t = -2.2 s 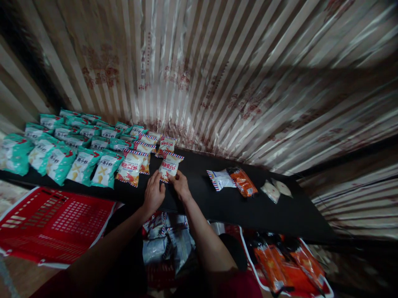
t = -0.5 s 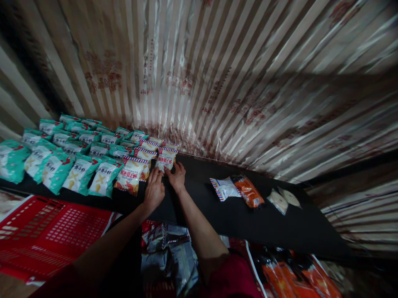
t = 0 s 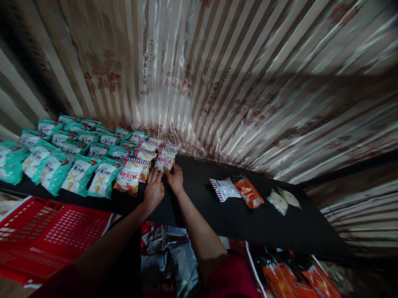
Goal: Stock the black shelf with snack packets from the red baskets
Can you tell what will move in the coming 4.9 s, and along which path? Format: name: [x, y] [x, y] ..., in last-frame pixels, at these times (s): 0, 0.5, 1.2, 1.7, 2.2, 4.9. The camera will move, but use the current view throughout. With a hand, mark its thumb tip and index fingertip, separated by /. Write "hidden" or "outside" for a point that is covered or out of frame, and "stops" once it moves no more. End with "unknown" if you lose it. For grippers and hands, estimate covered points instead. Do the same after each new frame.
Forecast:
left hand: [160, 183]/[163, 172] [159, 184]/[162, 171] [159, 186]/[163, 173] [164, 196]/[169, 185] [169, 216]/[174, 206] [167, 261]/[166, 256]
right hand: [166, 169]/[168, 165] [165, 168]/[169, 165] [167, 170]/[172, 165] [172, 181]/[172, 176] [177, 204]/[171, 195] [176, 277]/[181, 245]

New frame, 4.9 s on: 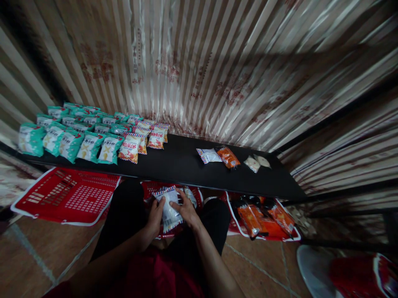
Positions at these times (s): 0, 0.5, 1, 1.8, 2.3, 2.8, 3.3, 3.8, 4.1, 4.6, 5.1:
white and orange snack packet with striped edges: [169, 208] [165, 201] [163, 190] [170, 183] [170, 180] [169, 177] [163, 178] [160, 180] [157, 179] [159, 182] [162, 179]
left hand: [164, 197]/[164, 198] [159, 189]/[161, 190] [159, 180]/[159, 182] [164, 179]/[160, 176] [163, 179]/[159, 177] [163, 179]/[164, 178] [161, 177]/[164, 177] [162, 177]/[165, 176] [159, 176]/[159, 176] stops
right hand: [171, 202]/[174, 189] [170, 197]/[173, 185] [170, 197]/[167, 193] [173, 191]/[173, 187] [173, 188]/[175, 182] [171, 189]/[175, 178] [165, 194]/[166, 178] [159, 200]/[160, 181] [160, 201]/[156, 185] [166, 183]/[165, 180] [165, 181]/[166, 180]

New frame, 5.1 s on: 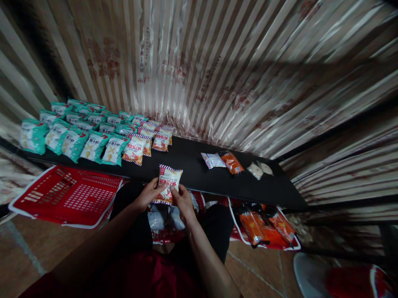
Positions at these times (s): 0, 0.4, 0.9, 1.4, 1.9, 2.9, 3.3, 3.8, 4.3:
white and orange snack packet with striped edges: [168, 185] [169, 177] [167, 171] [168, 160] [168, 152] [163, 144] stops
left hand: [168, 185]/[167, 180] [165, 187]/[164, 181] [162, 179]/[162, 174] [158, 171]/[158, 164] [158, 168]/[159, 159] [155, 163]/[158, 156] [155, 163]/[158, 156] [155, 164]/[158, 157] [160, 170]/[164, 165]
right hand: [172, 187]/[172, 185] [171, 180]/[172, 178] [167, 177]/[168, 174] [167, 166]/[169, 164] [167, 157]/[168, 155] [163, 151]/[166, 145] [163, 151]/[167, 146] [163, 150]/[164, 147] [168, 156]/[172, 152]

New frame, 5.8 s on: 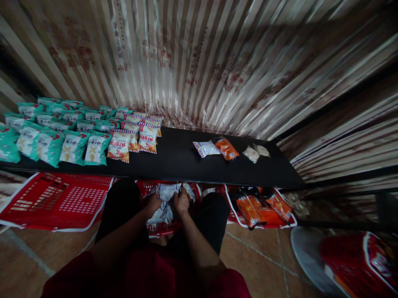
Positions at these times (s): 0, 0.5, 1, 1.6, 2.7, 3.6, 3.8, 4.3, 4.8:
white and orange snack packet with striped edges: [167, 193] [168, 197] [168, 201] [164, 195] [162, 189] [165, 205] [165, 206] [159, 201] [154, 201]
left hand: [164, 201]/[165, 199] [164, 202]/[163, 203] [164, 204]/[163, 202] [162, 201]/[161, 195] [155, 195]/[143, 183] [166, 222]/[168, 197] [165, 222]/[168, 197] [157, 209]/[161, 194] [156, 204]/[159, 201]
right hand: [177, 193]/[181, 187] [175, 194]/[177, 190] [176, 197]/[177, 193] [177, 189]/[179, 183] [168, 191]/[169, 188] [171, 194]/[172, 201] [171, 194]/[171, 203] [170, 195]/[173, 205] [160, 203]/[159, 190]

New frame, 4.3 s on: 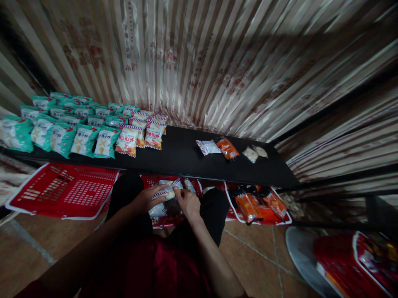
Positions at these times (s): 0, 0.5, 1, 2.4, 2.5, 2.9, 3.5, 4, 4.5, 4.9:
white and orange snack packet with striped edges: [165, 193] [162, 192] [163, 193] [159, 180] [157, 178] [156, 171] [160, 158] [156, 146] [150, 143] [150, 144]
left hand: [164, 199]/[167, 187] [164, 194]/[166, 193] [165, 191]/[167, 185] [157, 180]/[158, 176] [156, 178]/[156, 174] [154, 171]/[155, 168] [151, 169]/[151, 161] [149, 168]/[150, 157] [145, 164]/[147, 153] [145, 164]/[146, 153]
right hand: [175, 188]/[178, 198] [168, 193]/[166, 182] [168, 190]/[166, 189] [167, 175]/[161, 177] [164, 176]/[159, 176] [158, 177]/[159, 174] [159, 165]/[162, 162] [155, 154]/[158, 152] [150, 149]/[152, 148] [150, 151]/[155, 146]

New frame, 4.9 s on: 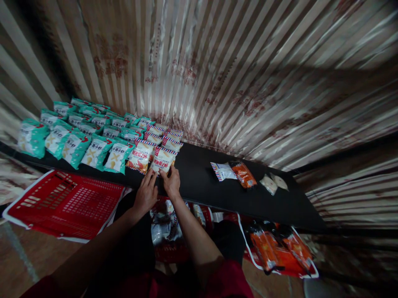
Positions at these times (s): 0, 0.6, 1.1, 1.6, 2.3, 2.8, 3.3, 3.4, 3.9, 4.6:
white and orange snack packet with striped edges: hidden hidden hidden hidden hidden [171, 210] [174, 210] [174, 209] [176, 210] [177, 220]
left hand: [155, 187]/[158, 174] [155, 186]/[158, 174] [156, 185]/[158, 172] [157, 185]/[161, 172] [167, 212]/[174, 204] [162, 217]/[166, 206] [165, 211]/[167, 207] [166, 210]/[168, 208] [171, 210]/[171, 210] [168, 213]/[168, 219]
right hand: [162, 171]/[167, 165] [171, 168]/[171, 164] [172, 166]/[170, 163] [170, 168]/[170, 164] [179, 197]/[174, 192] [173, 218]/[170, 212] [173, 217]/[168, 215] [174, 217]/[170, 214] [180, 215]/[178, 211] [188, 217]/[186, 217]

